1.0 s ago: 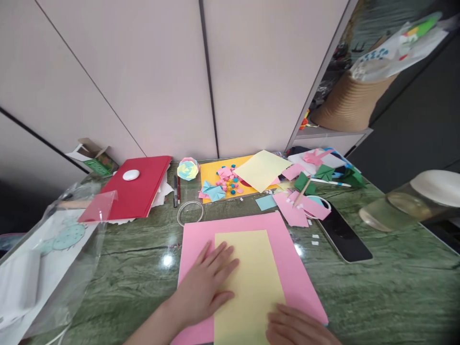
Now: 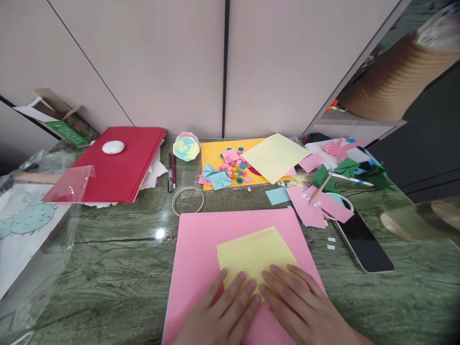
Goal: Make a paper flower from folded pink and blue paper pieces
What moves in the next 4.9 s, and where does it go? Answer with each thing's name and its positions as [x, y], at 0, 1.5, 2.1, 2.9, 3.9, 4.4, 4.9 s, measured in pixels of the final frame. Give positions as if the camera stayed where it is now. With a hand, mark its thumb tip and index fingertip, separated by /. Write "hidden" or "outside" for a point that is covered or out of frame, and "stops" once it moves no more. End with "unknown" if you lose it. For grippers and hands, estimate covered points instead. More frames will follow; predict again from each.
left hand: [244, 327]/[259, 301] [234, 307]/[241, 280] [230, 306]/[241, 280] [236, 308]/[241, 278] stops
right hand: [283, 313]/[263, 295] [274, 296]/[262, 270] stops

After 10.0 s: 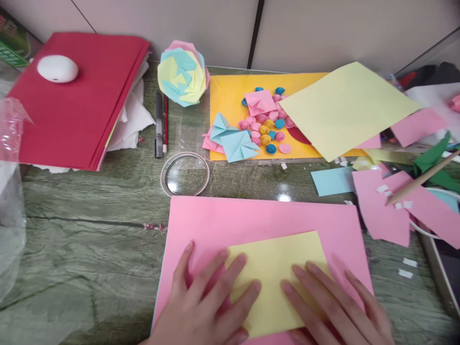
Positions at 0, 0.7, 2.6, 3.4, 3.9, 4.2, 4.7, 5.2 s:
pale yellow rectangular paper sheet: [277, 282] [276, 281] [279, 282] [282, 300] [298, 306] [294, 304] [292, 310] [293, 309]
left hand: [249, 324]/[259, 287] [251, 320]/[261, 287] [245, 321]/[260, 288] [245, 297]/[254, 284] outside/[258, 291] outside/[257, 289] outside/[255, 285] outside/[256, 288]

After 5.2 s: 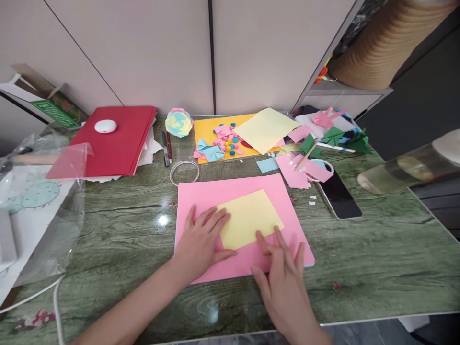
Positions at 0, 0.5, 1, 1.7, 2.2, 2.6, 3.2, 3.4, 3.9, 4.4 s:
pale yellow rectangular paper sheet: [249, 218] [248, 220] [247, 221] [248, 221] [249, 222] [266, 267] [208, 223] [238, 212] [274, 249] [237, 208]
left hand: [238, 254]/[231, 216] [238, 240]/[232, 217] [238, 255]/[231, 218] [238, 256]/[231, 218] [234, 251]/[241, 239] [257, 257]/[258, 252] [148, 147]/[161, 162] [204, 164]/[205, 173] [276, 198]/[272, 202] [213, 167]/[210, 171]
right hand: [253, 266]/[259, 247] [272, 257]/[284, 243] [268, 256]/[280, 244] [262, 262]/[271, 243] [279, 254]/[285, 238] [282, 261]/[267, 253] [340, 187]/[342, 204] [354, 171]/[331, 168] [281, 196]/[274, 208] [357, 165]/[328, 160]

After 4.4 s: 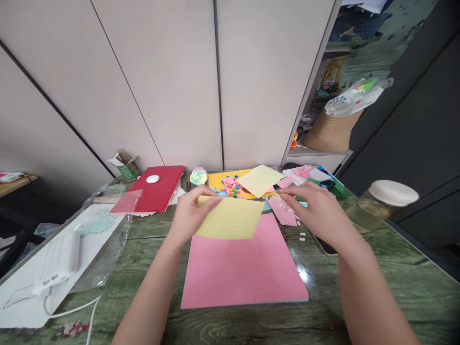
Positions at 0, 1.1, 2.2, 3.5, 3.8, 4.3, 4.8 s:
pale yellow rectangular paper sheet: [229, 218] [278, 237] [225, 226] [264, 238] [265, 229] [251, 238] [251, 238]
left hand: [218, 198]/[217, 200] [215, 204]/[218, 208] [223, 213]/[222, 220] [226, 220]/[229, 228] [221, 208]/[224, 207] [254, 229]/[245, 234] [246, 225]/[244, 232]
right hand: [284, 198]/[277, 197] [283, 216]/[287, 225] [287, 200]/[286, 205] [280, 223]/[273, 228] [280, 215]/[276, 220] [258, 225]/[258, 235] [266, 224]/[266, 233]

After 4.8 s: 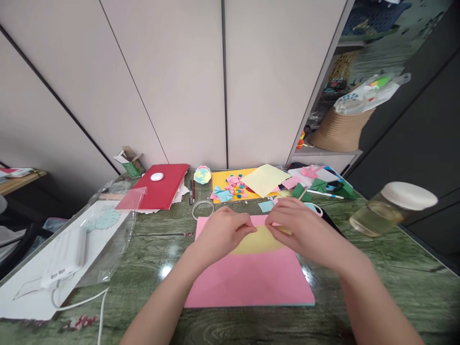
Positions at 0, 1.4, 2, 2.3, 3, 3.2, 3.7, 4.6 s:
pale yellow rectangular paper sheet: [257, 240] [263, 247] [266, 250] [269, 249] [272, 235] [262, 226] [250, 232] [262, 219]
left hand: [253, 226]/[249, 234] [241, 222]/[251, 225] [259, 228]/[262, 230] [254, 228]/[256, 234] [246, 219]/[244, 210] [248, 218]/[249, 225] [236, 215]/[239, 224] [243, 238]/[242, 237]
right hand: [274, 225]/[273, 234] [277, 224]/[273, 230] [268, 231]/[270, 242] [272, 228]/[274, 237] [292, 215]/[288, 221] [276, 213]/[272, 216] [290, 211]/[293, 222] [282, 200]/[287, 207]

